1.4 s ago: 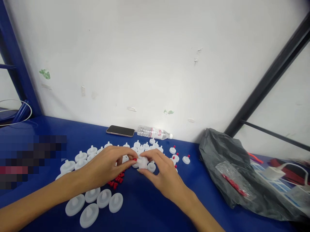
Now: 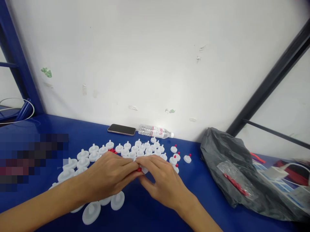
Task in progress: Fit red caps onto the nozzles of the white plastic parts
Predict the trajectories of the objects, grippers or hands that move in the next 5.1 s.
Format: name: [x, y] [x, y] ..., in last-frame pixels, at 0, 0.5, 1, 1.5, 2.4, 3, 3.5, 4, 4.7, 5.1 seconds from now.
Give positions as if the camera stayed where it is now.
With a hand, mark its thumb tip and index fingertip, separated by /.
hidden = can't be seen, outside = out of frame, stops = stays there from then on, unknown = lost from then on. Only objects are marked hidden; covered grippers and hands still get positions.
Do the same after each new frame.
white plastic nozzle part: [144, 169] [155, 173] [150, 176] [150, 176] [154, 177] [165, 174] hidden hidden hidden hidden
white plastic nozzle part: [152, 166] [152, 166] [152, 166] [152, 166] [152, 166] [152, 167] [147, 168] [148, 170] [146, 171] [148, 167]
small red cap: [139, 169] [154, 168] [153, 171] stops
left hand: [135, 168]/[131, 176] [126, 167]/[125, 172] [125, 166]/[125, 173] [126, 168]/[123, 176] [123, 178]/[120, 185] [123, 169]/[122, 181] [121, 168]/[123, 176] [121, 167]/[121, 175] unknown
right hand: [140, 172]/[131, 165] [146, 172]/[146, 175] [169, 145]/[172, 158] [182, 156]/[181, 161] [158, 173]/[156, 178] [153, 163]/[153, 165] [144, 170]/[145, 167] [141, 174]/[141, 170] [138, 180]/[140, 171] [137, 172]/[144, 167]

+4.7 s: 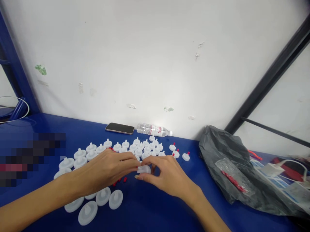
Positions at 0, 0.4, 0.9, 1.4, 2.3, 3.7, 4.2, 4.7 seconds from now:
white plastic nozzle part: [144, 169] [146, 166] [144, 166] [142, 163] [139, 168] [150, 178] [150, 178] [153, 174]
small red cap: hidden hidden [136, 164] [135, 162] hidden [153, 173] [153, 173] [156, 169]
right hand: [136, 178]/[139, 169] [135, 171]/[142, 165] [133, 176]/[137, 162] [135, 170]/[137, 156] [131, 172]/[134, 163] [147, 181]/[156, 171] unknown

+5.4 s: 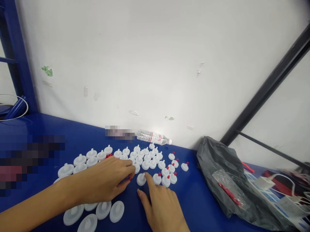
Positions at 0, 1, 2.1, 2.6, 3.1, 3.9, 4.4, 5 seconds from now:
white plastic nozzle part: [141, 179] [140, 183] [140, 187] [137, 188] [140, 178] [143, 187] [143, 188] [152, 174]
small red cap: hidden [133, 181] [129, 185] [134, 179] [139, 175] [146, 183] [146, 182] [154, 170]
left hand: [124, 178]/[126, 186] [128, 181]/[137, 184] [121, 187]/[125, 193] unknown
right hand: [143, 189]/[142, 175] [139, 189]/[131, 175] [130, 199]/[130, 175] [127, 201]/[127, 176] [136, 185]/[133, 179] [143, 192]/[145, 198] [146, 231]/[145, 220] [152, 198]/[145, 183]

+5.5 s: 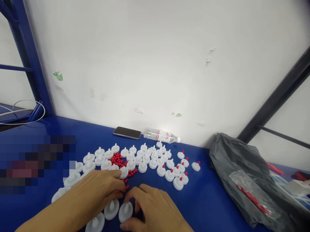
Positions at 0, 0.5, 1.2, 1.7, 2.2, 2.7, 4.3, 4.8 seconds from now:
white plastic nozzle part: [125, 211] [142, 190] [140, 187] [144, 183] [144, 185] [142, 185] [153, 172] [153, 172]
small red cap: hidden hidden [134, 183] [133, 178] [132, 181] [135, 183] [156, 167] [156, 167]
left hand: [117, 186]/[117, 199] [119, 178]/[121, 186] [133, 181]/[138, 188] [134, 174]/[136, 180] [116, 184]/[125, 197] [128, 182]/[129, 194] [112, 167]/[113, 177] unknown
right hand: outside/[123, 205] [145, 195]/[137, 182] [138, 195]/[133, 178] [140, 190]/[135, 173] [136, 192]/[134, 172] [136, 193]/[129, 178] outside/[167, 224] [156, 206]/[153, 184]

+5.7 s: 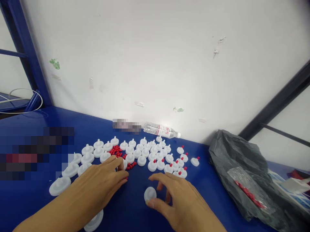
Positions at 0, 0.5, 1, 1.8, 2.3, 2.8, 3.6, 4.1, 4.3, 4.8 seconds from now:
white plastic nozzle part: [150, 195] [150, 195] [150, 193] [140, 184] [143, 181] [146, 178] [142, 184] [142, 183] [142, 183] [146, 184]
small red cap: hidden hidden hidden [135, 181] [132, 179] [132, 178] [130, 183] [133, 183] [135, 183] [148, 180]
left hand: [119, 174]/[122, 182] [116, 177]/[122, 186] [123, 168]/[128, 175] [132, 174]/[136, 182] [134, 175]/[138, 177] [133, 178]/[128, 188] [118, 185]/[124, 196] [131, 182]/[122, 200] [137, 184]/[127, 198] [126, 168]/[118, 185]
right hand: [152, 202]/[146, 184] [148, 208]/[145, 192] [150, 203]/[145, 193] [136, 191]/[132, 180] [139, 190]/[135, 175] [135, 187]/[137, 160] [129, 199]/[136, 178] [129, 191]/[133, 180] [135, 188]/[132, 182] [145, 190]/[141, 179]

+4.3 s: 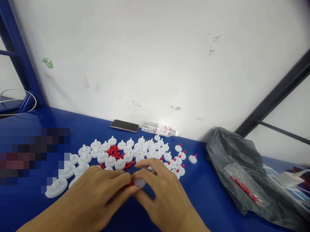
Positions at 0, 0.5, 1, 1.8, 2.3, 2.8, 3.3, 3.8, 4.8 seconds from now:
white plastic nozzle part: [139, 182] [144, 183] [164, 175] [164, 175] [164, 175] [164, 175] [164, 175] hidden hidden
white plastic nozzle part: [95, 217] [95, 217] [95, 217] [95, 217] [95, 217] [120, 200] [143, 185] [143, 180] [142, 177]
small red cap: [132, 183] [146, 179] [167, 172] [167, 172] [167, 172] [167, 172] [167, 172] hidden hidden
small red cap: hidden hidden hidden hidden hidden hidden hidden [123, 175] [130, 175]
left hand: [134, 183]/[125, 197] [123, 167]/[115, 185] [102, 158]/[102, 164] [101, 157]/[104, 163] [105, 156]/[105, 167] [112, 168]/[116, 172] [110, 177]/[117, 185] [119, 172]/[124, 179] [129, 173]/[132, 175]
right hand: [133, 188]/[129, 182] [144, 189]/[140, 178] [175, 213]/[169, 201] outside/[130, 204] [140, 208]/[141, 184] unknown

